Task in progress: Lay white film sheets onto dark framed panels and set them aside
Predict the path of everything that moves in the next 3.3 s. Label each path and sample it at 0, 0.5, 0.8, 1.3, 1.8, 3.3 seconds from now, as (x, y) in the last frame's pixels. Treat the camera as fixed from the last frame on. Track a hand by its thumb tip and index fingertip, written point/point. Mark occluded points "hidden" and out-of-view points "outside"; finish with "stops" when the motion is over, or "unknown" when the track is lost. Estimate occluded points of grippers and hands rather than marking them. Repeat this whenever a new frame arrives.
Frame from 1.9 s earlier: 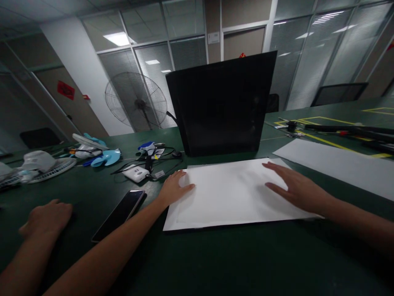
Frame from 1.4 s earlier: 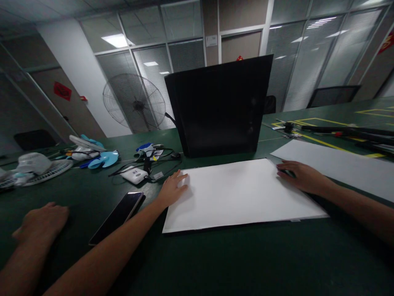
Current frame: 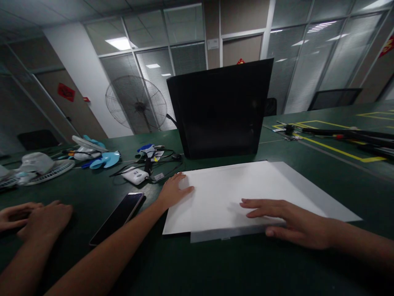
dark framed panel: (236, 228) (236, 228) (236, 228) (236, 228) (236, 228) (228, 206)
translucent white film sheet: (262, 197) (243, 198) (239, 198) (236, 198) (235, 197) (240, 185)
left hand: (192, 187)/(186, 177) (181, 185)/(185, 176) (187, 186)/(185, 175) (187, 187)/(185, 175) (187, 184)/(183, 174) (178, 179)/(183, 171)
right hand: (268, 229)/(249, 212) (286, 173)/(289, 171) (277, 179)/(280, 177) (272, 186)/(268, 176) (286, 233)/(256, 200) (303, 209)/(283, 204)

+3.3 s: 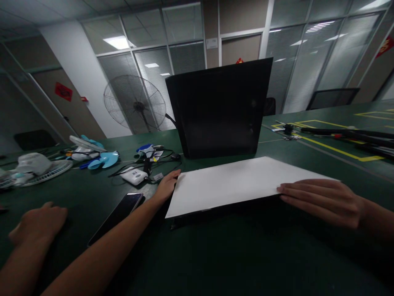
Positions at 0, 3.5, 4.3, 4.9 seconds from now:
glossy translucent film sheet: hidden (335, 164) (343, 166) (249, 195)
left hand: (177, 179)/(182, 171) (191, 188)/(193, 178) (191, 187)/(192, 179) (194, 191)/(191, 176)
right hand: (304, 208)/(283, 204) (276, 167)/(280, 163) (293, 156)/(296, 155) (254, 243)/(232, 207)

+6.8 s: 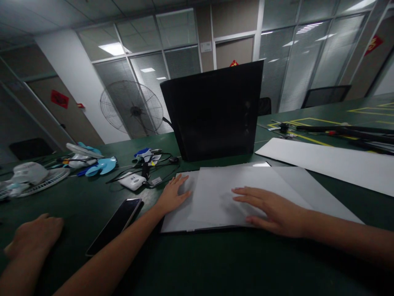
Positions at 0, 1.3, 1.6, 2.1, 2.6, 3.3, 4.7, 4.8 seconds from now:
translucent white film sheet: (265, 193) (235, 199) (234, 197) (234, 197) (237, 198) (237, 198) hidden hidden
translucent white film sheet: (336, 164) (336, 164) (336, 164) (336, 164) (342, 164) (300, 185) (236, 198) (236, 198)
white film sheet: hidden hidden hidden hidden hidden (336, 164) (341, 161) (344, 162)
left hand: (190, 193)/(187, 177) (182, 190)/(185, 179) (183, 188)/(185, 180) (189, 189)/(186, 181) (190, 192)/(188, 181) (189, 185)/(188, 181) (187, 191)/(187, 182) (187, 191)/(187, 182)
right hand: (249, 222)/(233, 200) (281, 164)/(281, 161) (277, 166)/(275, 162) (276, 168)/(272, 161) (294, 161)/(300, 158) (255, 196)/(265, 196) (294, 164)/(299, 161) (296, 164)/(302, 162)

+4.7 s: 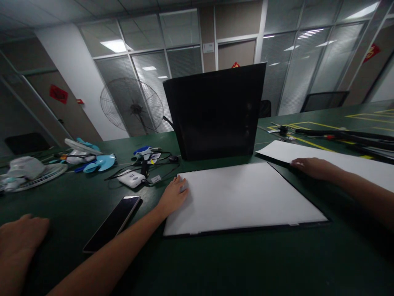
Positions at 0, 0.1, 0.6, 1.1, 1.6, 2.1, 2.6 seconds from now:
white film sheet: (339, 164) (341, 165) (292, 183) (241, 196) (236, 197) (236, 197) (238, 194)
left hand: (186, 190)/(187, 181) (186, 190)/(187, 181) (187, 185)/(188, 182) (190, 189)/(184, 179) (186, 186)/(185, 180) (186, 188)/(185, 180) (182, 181)/(186, 181)
right hand: (293, 165)/(297, 163) (295, 166)/(301, 164) (260, 195)/(261, 197) (250, 224)/(233, 203) (251, 237)/(232, 205) (254, 236)/(233, 204) (263, 237)/(252, 229)

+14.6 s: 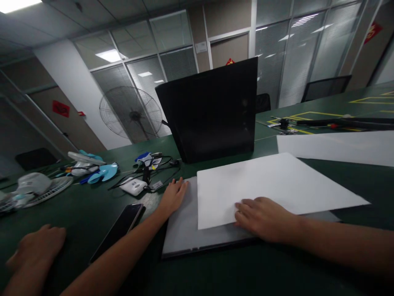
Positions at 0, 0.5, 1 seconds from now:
white film sheet: (268, 189) (229, 213) (237, 208)
left hand: (187, 184)/(188, 183) (188, 194)/(185, 179) (186, 192)/(190, 183)
right hand: (241, 220)/(239, 214) (241, 209)/(230, 197) (309, 160)/(311, 154)

